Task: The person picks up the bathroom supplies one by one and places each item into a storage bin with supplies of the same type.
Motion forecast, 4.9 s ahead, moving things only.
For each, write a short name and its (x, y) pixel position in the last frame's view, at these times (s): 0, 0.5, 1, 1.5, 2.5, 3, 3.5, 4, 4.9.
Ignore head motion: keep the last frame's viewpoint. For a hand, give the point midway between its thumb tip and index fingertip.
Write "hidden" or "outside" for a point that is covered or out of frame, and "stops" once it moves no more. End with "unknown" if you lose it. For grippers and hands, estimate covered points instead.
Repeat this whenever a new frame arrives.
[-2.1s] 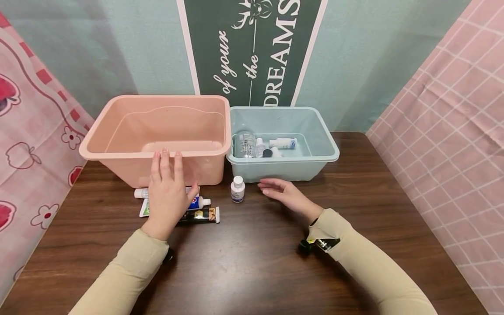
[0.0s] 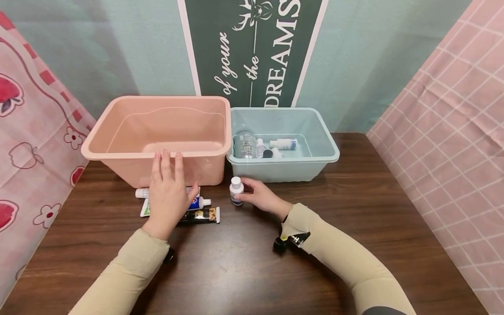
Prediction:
small white bottle: (236, 192) (236, 192) (238, 191) (239, 191) (246, 192) (253, 190) (261, 189) (269, 189) (284, 188)
right hand: (238, 191) (237, 192) (237, 192) (240, 193) (249, 191) (257, 190) (264, 190) (273, 189) (288, 189)

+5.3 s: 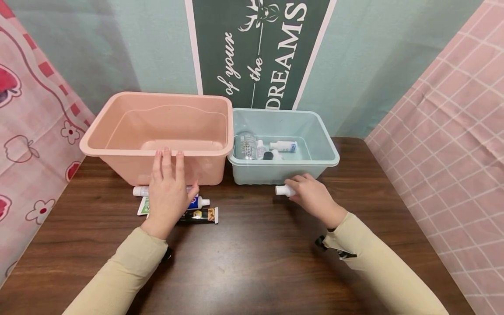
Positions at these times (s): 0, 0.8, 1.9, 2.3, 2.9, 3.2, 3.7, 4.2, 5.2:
small white bottle: (289, 190) (299, 187) (309, 181) (311, 179) (314, 174) (316, 169) (315, 160) (311, 157) (302, 146)
right hand: (294, 191) (304, 189) (315, 182) (317, 180) (321, 175) (322, 171) (321, 162) (318, 158) (310, 148)

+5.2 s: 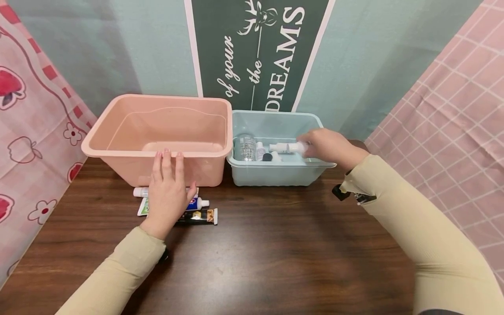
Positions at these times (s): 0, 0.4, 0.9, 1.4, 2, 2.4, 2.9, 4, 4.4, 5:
small white bottle: (300, 147) (297, 145) (295, 142) (293, 138) (292, 133) (286, 159) stops
right hand: (308, 150) (310, 149) (304, 144) (301, 140) (300, 135) (300, 131) (305, 135) (310, 152) (307, 158) (303, 169)

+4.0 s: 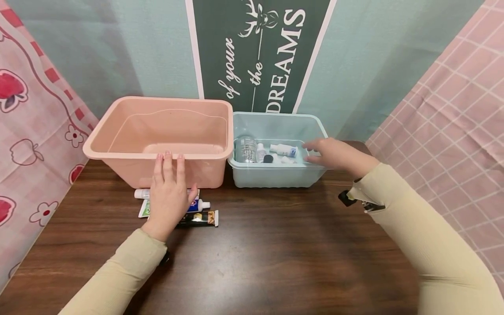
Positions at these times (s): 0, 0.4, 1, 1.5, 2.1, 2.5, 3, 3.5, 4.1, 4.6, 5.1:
black and gold toothpaste tube: (192, 220) (192, 220) (192, 220) (192, 220) (192, 220) (192, 220) (192, 220) (190, 219) (189, 222) (176, 221) (165, 212)
left hand: (190, 171) (191, 171) (190, 171) (189, 172) (187, 177) (186, 182) (187, 211) (188, 223) (183, 226) (169, 222) (163, 215)
right hand: (311, 154) (308, 159) (304, 170) stops

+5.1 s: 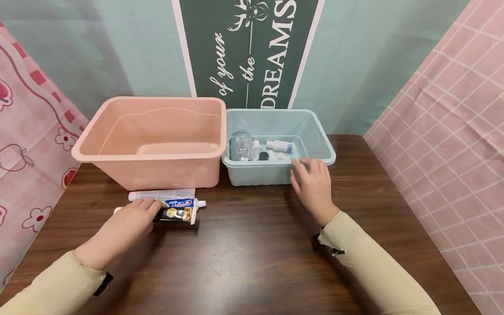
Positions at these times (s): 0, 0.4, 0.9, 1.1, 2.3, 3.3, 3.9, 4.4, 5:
black and gold toothpaste tube: (157, 214) (150, 204) (139, 192) (137, 188) (139, 163) (146, 149) (150, 141) (156, 134) (160, 130)
left hand: (156, 217) (146, 206) (136, 195) (133, 190) (134, 164) (143, 151) (147, 144) (152, 137) (155, 133)

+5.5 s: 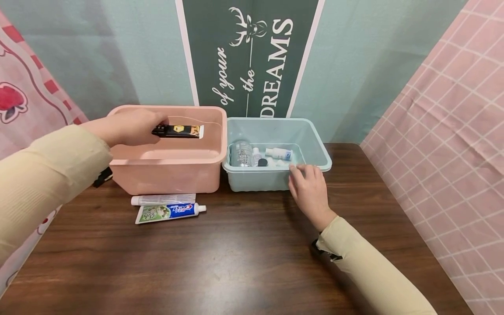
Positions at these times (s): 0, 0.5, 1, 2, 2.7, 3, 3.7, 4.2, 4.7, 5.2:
black and gold toothpaste tube: (169, 131) (172, 127) (176, 123) (181, 120) (182, 120) (184, 121) (185, 129) (189, 159) stops
left hand: (163, 137) (167, 131) (171, 124) (175, 120) (177, 120) (179, 122) (184, 114) (179, 107) (179, 115) (182, 118)

